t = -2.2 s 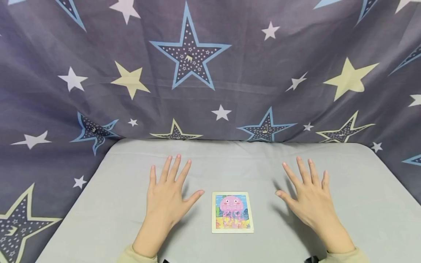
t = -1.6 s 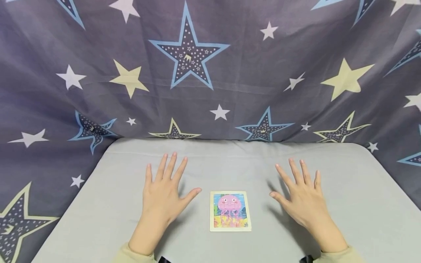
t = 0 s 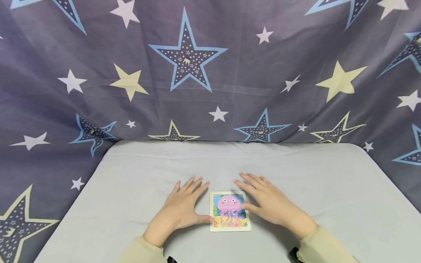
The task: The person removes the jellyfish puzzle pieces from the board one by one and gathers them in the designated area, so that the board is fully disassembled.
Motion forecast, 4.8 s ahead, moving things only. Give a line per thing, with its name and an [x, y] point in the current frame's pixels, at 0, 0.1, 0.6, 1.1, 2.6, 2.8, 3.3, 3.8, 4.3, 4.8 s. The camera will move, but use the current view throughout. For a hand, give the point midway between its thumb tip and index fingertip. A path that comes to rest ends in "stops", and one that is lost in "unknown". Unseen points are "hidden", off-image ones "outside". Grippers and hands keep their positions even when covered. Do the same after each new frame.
right hand: [233, 193] [230, 194] [223, 199] [220, 202] [217, 205] [218, 205] [219, 204] [215, 198] stops

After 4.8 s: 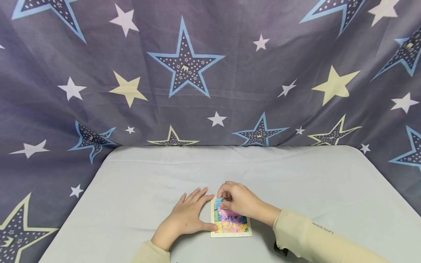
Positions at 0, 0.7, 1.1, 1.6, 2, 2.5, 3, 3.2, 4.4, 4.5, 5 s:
blue and pink corner puzzle piece: [220, 202] [220, 201] [222, 197] [235, 184] [248, 174] [253, 171] stops
right hand: [215, 201] [216, 199] [219, 194] [232, 180] [244, 169] [248, 166] [248, 167] [248, 167] [221, 206] stops

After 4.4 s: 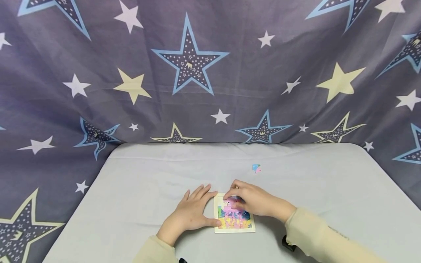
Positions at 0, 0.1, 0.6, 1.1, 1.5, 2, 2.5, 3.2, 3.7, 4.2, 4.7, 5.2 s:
pink puzzle piece with jellyfish eyes: [232, 202] [232, 202] [231, 201] [231, 200] [231, 200] [233, 198] [257, 187] [272, 171] stops
right hand: [224, 203] [224, 203] [224, 204] [225, 202] [225, 202] [227, 198] [251, 185] [268, 169] [265, 165] [265, 165] [265, 164] [258, 170]

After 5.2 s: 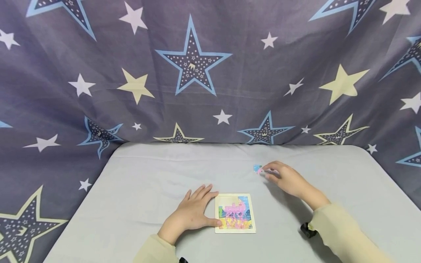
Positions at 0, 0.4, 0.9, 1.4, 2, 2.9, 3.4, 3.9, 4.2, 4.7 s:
blue corner puzzle piece with pink tab: [243, 202] [243, 202] [243, 202] [245, 200] [244, 200] [244, 199] [243, 199] [244, 198] [247, 196] [267, 177]
right hand: [260, 171] [247, 188] [237, 202] [236, 204] [236, 204] [235, 202] [237, 200] [237, 200] [239, 195] [263, 174]

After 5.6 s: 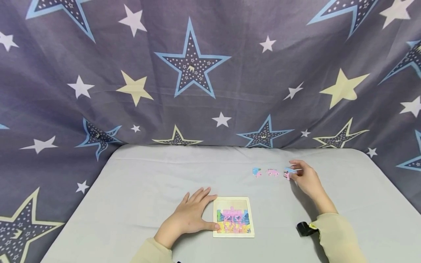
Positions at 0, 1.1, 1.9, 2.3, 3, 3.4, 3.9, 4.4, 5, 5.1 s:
green and pink edge puzzle piece: [222, 216] [222, 216] [222, 216] [222, 216] [222, 216] [221, 215] [221, 215] [221, 216] [225, 211] [227, 208]
right hand: [286, 168] [268, 170] [227, 195] [220, 208] [218, 214] [219, 214] [219, 213] [219, 212] [222, 205] [225, 202]

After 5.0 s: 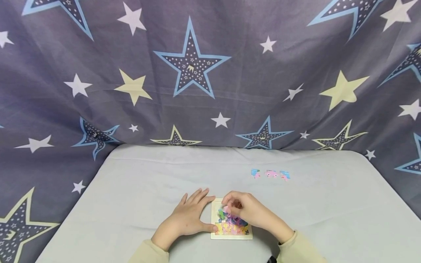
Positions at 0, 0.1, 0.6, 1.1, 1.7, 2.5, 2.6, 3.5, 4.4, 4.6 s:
green and pink edge puzzle piece: [223, 213] [225, 209] [244, 188] [255, 183] stops
right hand: [221, 207] [223, 204] [242, 185] [255, 180] [255, 180] [236, 193] [233, 198] [226, 215] [230, 212] [230, 212]

